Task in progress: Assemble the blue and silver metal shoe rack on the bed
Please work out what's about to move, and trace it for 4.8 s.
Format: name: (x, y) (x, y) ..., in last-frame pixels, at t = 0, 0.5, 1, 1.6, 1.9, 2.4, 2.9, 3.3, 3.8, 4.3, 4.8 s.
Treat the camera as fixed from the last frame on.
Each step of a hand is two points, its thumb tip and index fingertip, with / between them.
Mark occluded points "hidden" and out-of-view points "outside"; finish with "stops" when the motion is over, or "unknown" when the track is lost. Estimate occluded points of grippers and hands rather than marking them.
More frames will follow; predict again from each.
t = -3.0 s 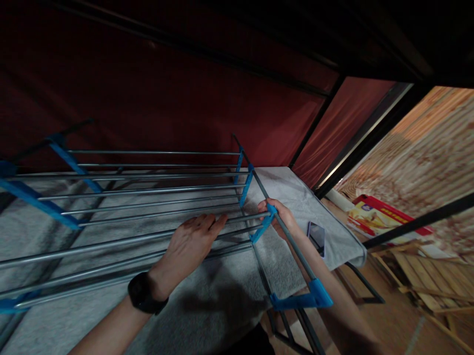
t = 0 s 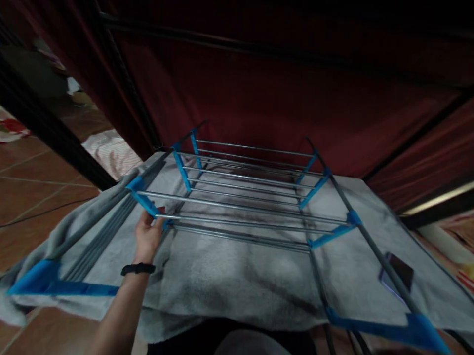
left hand: (167, 213)/(159, 205) (166, 211)/(164, 205) (162, 207)/(163, 205) (162, 207)/(164, 209) (163, 208)/(164, 208) (163, 208)/(164, 209) (163, 208)/(164, 209) (164, 208)/(163, 207) (167, 241)/(163, 233) (199, 238)/(203, 225) (215, 234)/(223, 229)

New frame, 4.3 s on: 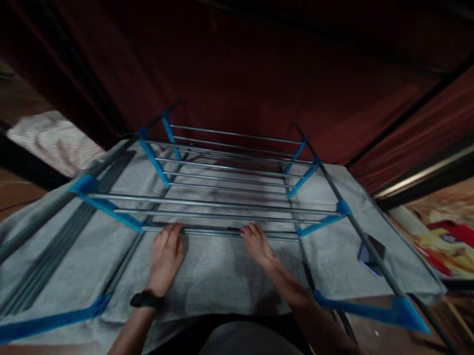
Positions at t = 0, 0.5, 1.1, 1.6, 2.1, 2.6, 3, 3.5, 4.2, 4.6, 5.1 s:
silver metal rod: (221, 233) (223, 232) (227, 234) (228, 234) (216, 237) (219, 235) (221, 234) (226, 230) (232, 226) stops
left hand: (182, 240)/(185, 225) (200, 234)/(209, 227) (204, 247)/(215, 237) (203, 248)/(213, 235) (199, 255)/(208, 240) (198, 247)/(208, 233) (198, 246)/(211, 232) (193, 239)/(200, 226) (140, 226)/(136, 217) stops
right hand: (244, 235)/(241, 234) (243, 234)/(241, 233) (245, 234)/(242, 235) (246, 234)/(242, 232) (244, 240)/(240, 236) (244, 238)/(242, 235) (246, 236)/(244, 233) (245, 234)/(237, 228) stops

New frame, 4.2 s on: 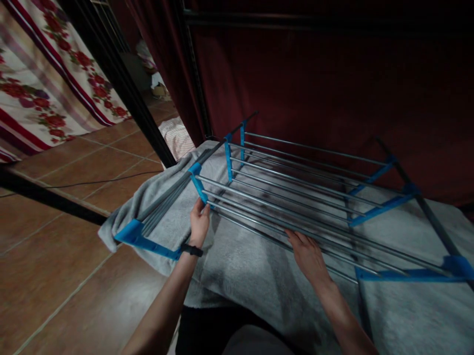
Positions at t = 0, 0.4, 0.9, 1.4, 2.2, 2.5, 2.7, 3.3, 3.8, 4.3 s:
silver metal rod: (281, 231) (281, 232) (280, 231) (276, 229) (273, 231) (270, 230) (270, 230) (267, 228) stops
left hand: (210, 205)/(208, 198) (209, 205)/(210, 198) (209, 203)/(208, 199) (208, 207)/(205, 196) (264, 234)/(270, 230) (264, 234)/(269, 229) (265, 233)/(270, 229) (261, 232)/(269, 230) (257, 231)/(266, 229) (256, 231)/(265, 229)
right hand: (292, 243)/(285, 233) (291, 242)/(284, 233) (290, 242)/(285, 232) (292, 257)/(285, 244) (316, 261)/(310, 248) (361, 287)/(364, 280) (361, 279)/(362, 274) (359, 275)/(361, 274) (357, 278)/(354, 273) (353, 275)/(352, 276)

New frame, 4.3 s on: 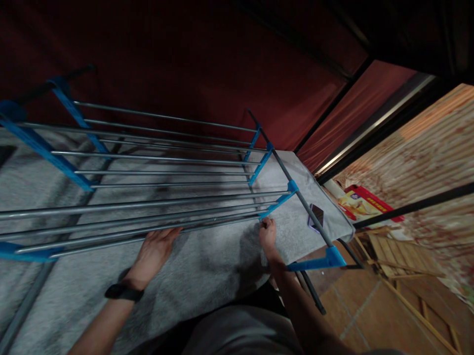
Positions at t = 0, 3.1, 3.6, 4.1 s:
blue and silver shoe rack frame: (189, 180) (199, 183) (203, 180) (202, 178)
silver metal rod: (180, 228) (189, 226) (191, 225) (195, 223)
left hand: (169, 241)/(182, 230) (257, 224)/(261, 213) (260, 215)/(264, 213) (264, 213)/(268, 212)
right hand: (262, 221)/(261, 223) (297, 257)/(294, 262) (268, 238)/(276, 239) (272, 228)/(271, 238)

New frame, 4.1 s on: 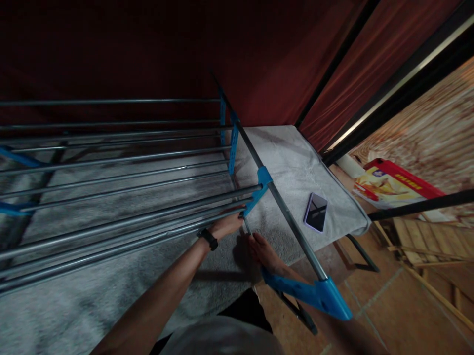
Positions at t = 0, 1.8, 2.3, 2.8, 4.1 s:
blue and silver shoe rack frame: (148, 181) (144, 186) (140, 187) (129, 193) (128, 194)
silver metal rod: (144, 241) (141, 242) (144, 239) (132, 249) (132, 249)
left hand: (244, 214)/(249, 212) (238, 218)/(242, 214) (221, 239)/(235, 222) (182, 233)/(197, 211) (181, 219)/(200, 204)
right hand: (248, 236)/(251, 245) (243, 234)/(246, 240) (242, 234)/(253, 238) (268, 181)/(257, 180) (260, 182)/(251, 177)

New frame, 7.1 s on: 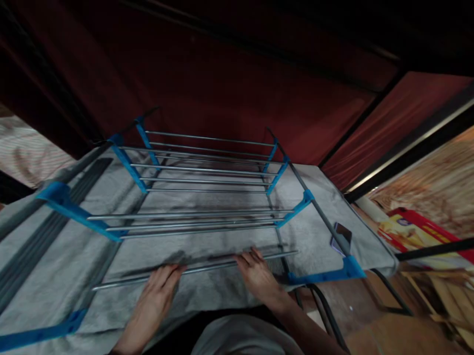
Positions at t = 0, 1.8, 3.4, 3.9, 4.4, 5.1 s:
blue and silver shoe rack frame: (211, 193) (211, 193) (201, 188) (201, 190) (201, 190) (197, 194)
silver metal rod: (207, 266) (202, 261) stops
left hand: (168, 284)/(184, 271) (172, 278)/(187, 266) (78, 175)/(65, 206) (55, 198)/(84, 206) (123, 241)/(122, 234) (125, 241)/(123, 241)
right hand: (242, 267)/(233, 259) (326, 194)/(319, 196) unknown

